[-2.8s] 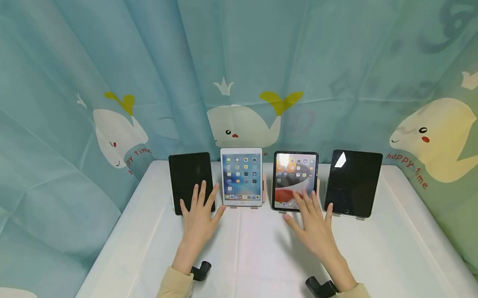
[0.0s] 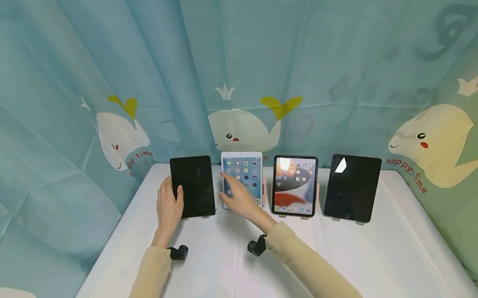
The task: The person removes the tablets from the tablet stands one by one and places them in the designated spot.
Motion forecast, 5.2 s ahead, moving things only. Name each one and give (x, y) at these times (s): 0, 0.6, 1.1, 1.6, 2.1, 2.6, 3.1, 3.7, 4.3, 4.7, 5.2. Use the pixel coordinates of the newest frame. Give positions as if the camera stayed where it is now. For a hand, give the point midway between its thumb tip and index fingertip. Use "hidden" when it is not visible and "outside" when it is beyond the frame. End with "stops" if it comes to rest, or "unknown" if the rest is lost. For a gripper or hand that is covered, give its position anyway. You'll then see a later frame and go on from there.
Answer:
black tablet with dark screen: (193, 186) (193, 186) (193, 187) (194, 187) (193, 187) (191, 188) (190, 189) (190, 189) (187, 190) (187, 194) (189, 204)
left hand: (174, 181) (172, 175) (169, 172) (168, 170) (169, 171) (168, 172) (167, 174) (166, 175) (162, 175) (162, 179) (164, 186)
right hand: (219, 183) (211, 179) (209, 174) (207, 169) (208, 168) (207, 168) (206, 169) (207, 169) (205, 170) (206, 174) (208, 182)

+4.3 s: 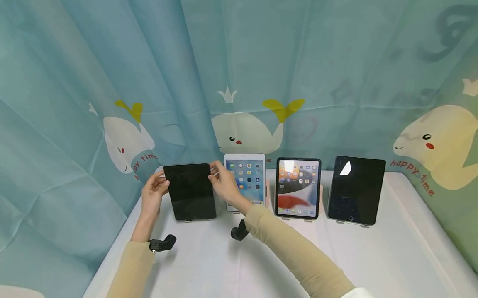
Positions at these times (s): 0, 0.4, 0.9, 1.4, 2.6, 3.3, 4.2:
black tablet with dark screen: (190, 192) (191, 196) (193, 205) (194, 219) (196, 244) (193, 253) (193, 258)
left hand: (166, 177) (166, 181) (168, 188) (171, 198) (176, 221) (175, 230) (173, 233)
right hand: (208, 172) (209, 176) (211, 184) (214, 195) (217, 217) (215, 226) (216, 231)

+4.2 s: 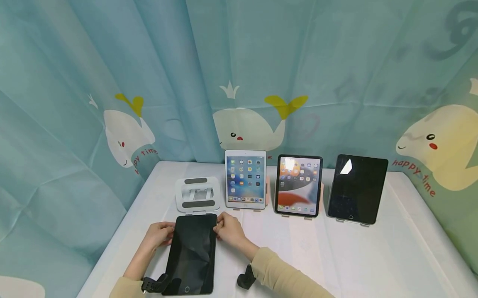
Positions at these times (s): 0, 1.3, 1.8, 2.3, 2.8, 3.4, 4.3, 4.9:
left hand: (173, 228) (175, 228) (175, 222) (187, 213) (202, 203) (214, 190) (221, 171) (222, 164)
right hand: (215, 227) (217, 228) (221, 222) (232, 213) (248, 205) (265, 188) (270, 168) (267, 162)

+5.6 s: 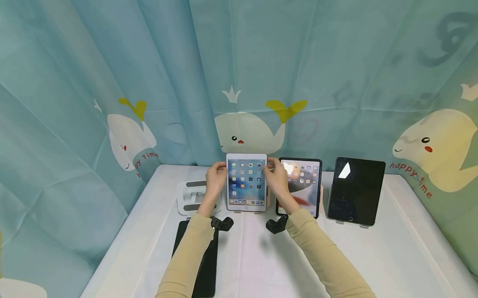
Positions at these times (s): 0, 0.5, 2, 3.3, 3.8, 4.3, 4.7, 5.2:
white tablet with blue screen: (246, 182) (247, 182) (247, 185) (249, 208) (248, 220) (248, 231) (248, 239) (248, 245)
left hand: (226, 166) (225, 166) (226, 169) (226, 188) (226, 198) (227, 207) (227, 215) (228, 220)
right hand: (266, 163) (266, 164) (268, 166) (271, 185) (271, 195) (271, 205) (271, 213) (270, 219)

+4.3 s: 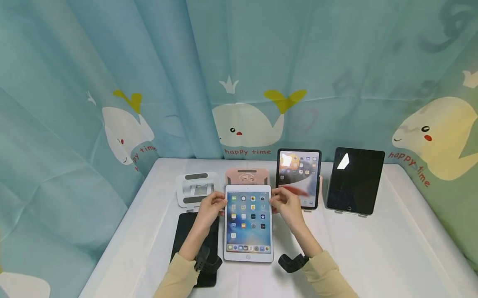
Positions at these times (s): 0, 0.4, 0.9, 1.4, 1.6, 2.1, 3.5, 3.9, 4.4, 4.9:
white tablet with blue screen: (248, 223) (248, 231) (248, 237) (247, 239) stops
left hand: (226, 200) (227, 207) (227, 213) (227, 216) (227, 216) (227, 217) (228, 221) (235, 215) (249, 205) (260, 191)
right hand: (270, 197) (270, 205) (270, 211) (268, 214) (267, 214) (268, 215) (268, 217) (274, 215) (287, 211) (306, 199)

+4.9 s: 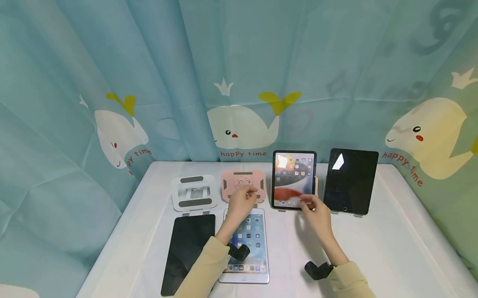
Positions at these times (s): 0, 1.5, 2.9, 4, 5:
black tablet with red and grey wallpaper: (294, 180) (294, 181) (294, 183) (298, 186) (302, 208)
left hand: (256, 193) (271, 164) (275, 163) (276, 167) (279, 186)
right hand: (302, 201) (318, 160) (319, 162) (324, 167) (328, 184)

